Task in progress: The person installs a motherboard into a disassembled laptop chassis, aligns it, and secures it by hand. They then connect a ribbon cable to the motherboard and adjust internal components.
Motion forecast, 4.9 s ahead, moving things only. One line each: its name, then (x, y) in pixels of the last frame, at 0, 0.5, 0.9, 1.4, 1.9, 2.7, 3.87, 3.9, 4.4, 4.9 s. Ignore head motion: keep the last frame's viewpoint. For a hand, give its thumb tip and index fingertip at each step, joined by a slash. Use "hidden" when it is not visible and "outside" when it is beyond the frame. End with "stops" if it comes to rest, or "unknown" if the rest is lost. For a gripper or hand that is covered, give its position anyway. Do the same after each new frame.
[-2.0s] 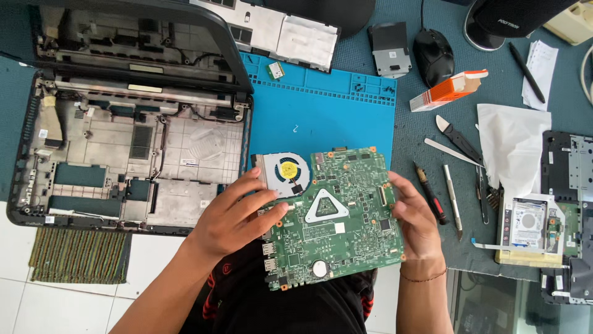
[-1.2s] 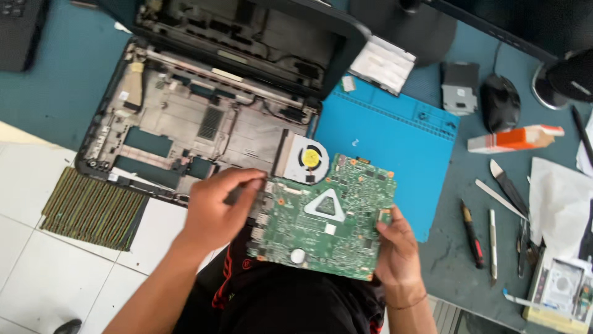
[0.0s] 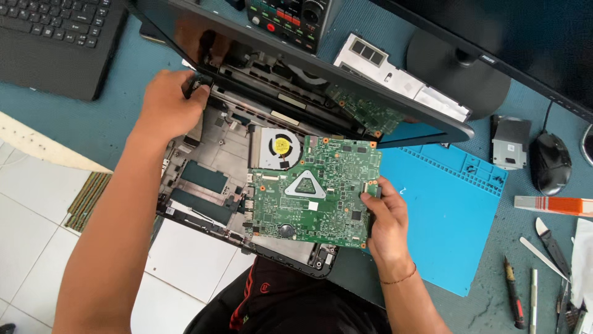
green motherboard with cooling fan: (313, 190) (328, 210) (344, 222) stops
open laptop chassis with screen: (267, 144) (289, 157) (306, 167) (306, 165) (311, 165) (306, 168) (301, 170) (301, 170) (302, 167) (301, 164)
left hand: (202, 89)/(191, 77) (230, 102)/(221, 106) (249, 113)/(238, 106) (249, 113)/(240, 110) (259, 119)/(245, 115) (258, 115)/(243, 116) (247, 108)/(231, 90) (247, 107)/(232, 90) (230, 110)/(226, 92) (220, 119)/(224, 104)
right hand: (368, 197)/(374, 181) (384, 216)/(387, 201) (397, 227)/(399, 224) (393, 217)/(407, 221) (417, 172)/(412, 171) (421, 174)/(414, 175) (405, 171)/(402, 165) (405, 171)/(402, 165) (415, 180)/(417, 176) (392, 215)/(407, 202)

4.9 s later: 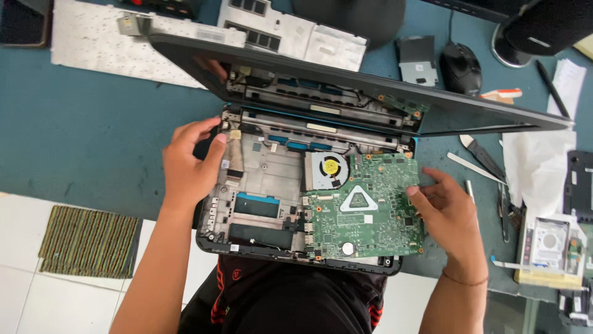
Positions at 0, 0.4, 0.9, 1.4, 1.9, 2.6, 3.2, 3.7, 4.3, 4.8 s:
left hand: (221, 137)/(219, 121) (222, 114)/(214, 91) (220, 102)/(220, 93) (219, 101)/(220, 92) (220, 101)/(221, 93) (222, 103)/(221, 93) (238, 97)/(234, 93) (254, 102)/(248, 84) (254, 101)/(248, 86) (255, 101)/(250, 90)
right hand: (411, 189)/(421, 173) (430, 144)/(428, 131) (423, 141)/(423, 136) (427, 141)/(420, 139) (425, 138)/(420, 145) (414, 134)/(416, 131) (405, 129)/(408, 126) (402, 124)/(408, 118) (402, 127)/(409, 122) (426, 137)/(430, 129)

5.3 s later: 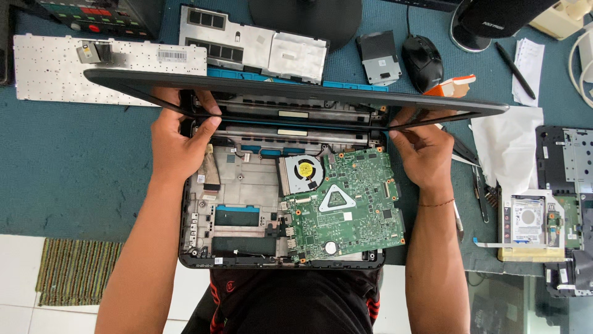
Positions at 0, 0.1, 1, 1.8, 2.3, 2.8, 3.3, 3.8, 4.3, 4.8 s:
green motherboard with cooling fan: (341, 202) (341, 202) (341, 202) (341, 202) (341, 202) (341, 202) (341, 202) (342, 205) (346, 209) (352, 208)
left hand: (216, 113)/(208, 103) (217, 115)/(209, 106) (217, 115)/(206, 101) (219, 115)/(210, 103) (220, 116)/(208, 103) (208, 121)/(186, 98) (224, 203)/(230, 208) (298, 246)/(281, 209) (290, 252)/(277, 219) (207, 212)/(198, 188)
right hand: (393, 132)/(396, 123) (396, 132)/(397, 122) (393, 132)/(392, 127) (395, 132)/(393, 127) (391, 132)/(391, 124) (391, 142)/(394, 128) (374, 191)/(401, 172) (375, 195)/(393, 183) (396, 210)/(405, 186) (399, 215)/(405, 183)

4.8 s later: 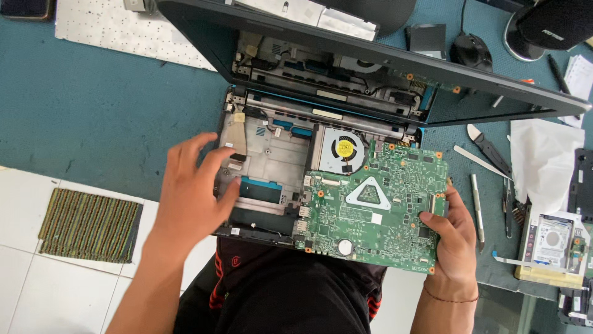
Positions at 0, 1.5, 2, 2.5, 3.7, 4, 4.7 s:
green motherboard with cooling fan: (373, 201) (276, 196) (274, 192) stops
left hand: (236, 178)/(231, 152) (208, 156)/(220, 131) (207, 159)/(225, 139) (266, 129)/(263, 130) (269, 131)/(256, 126) (262, 128)/(280, 131) (260, 134)/(269, 132)
right hand: (426, 214)/(436, 182) (319, 205)/(338, 177) (313, 205)/(331, 179) (314, 205)/(331, 180) stops

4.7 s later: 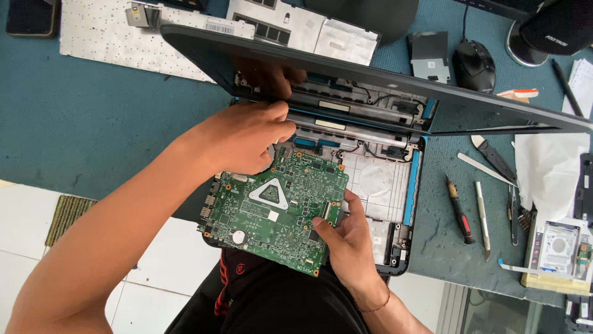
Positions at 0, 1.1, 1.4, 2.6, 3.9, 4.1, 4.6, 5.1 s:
left hand: (262, 147)/(271, 145) (213, 173)/(217, 144) (212, 173)/(213, 143) (215, 194)/(212, 161) (224, 195)/(218, 164) (225, 196)/(219, 166) (227, 196)/(223, 165) (288, 232)/(291, 215)
right hand: (318, 220)/(336, 193) (322, 203)/(336, 171) (325, 210)/(339, 179) (315, 196)/(343, 181) (316, 199)/(341, 180) (315, 198)/(341, 179) (320, 200)/(342, 178) (354, 212)/(352, 193)

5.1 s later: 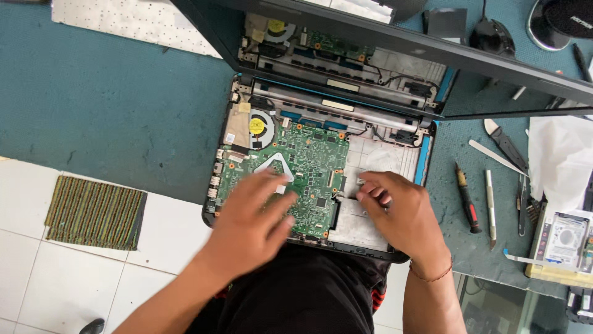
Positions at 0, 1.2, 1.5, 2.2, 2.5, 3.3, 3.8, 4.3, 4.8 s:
left hand: (292, 216)/(295, 199) (328, 221)/(328, 191) (328, 218)/(325, 188) (326, 207)/(323, 177) (298, 183)/(297, 158) (236, 160)/(243, 151) (231, 153)/(237, 150) (281, 191)/(291, 180) (305, 201)/(308, 180)
right hand: (361, 198)/(359, 178) (349, 203)/(348, 176) (348, 203)/(344, 177) (345, 201)/(348, 171) (346, 202)/(347, 172) (345, 203)/(346, 167) (344, 202)/(343, 172) stops

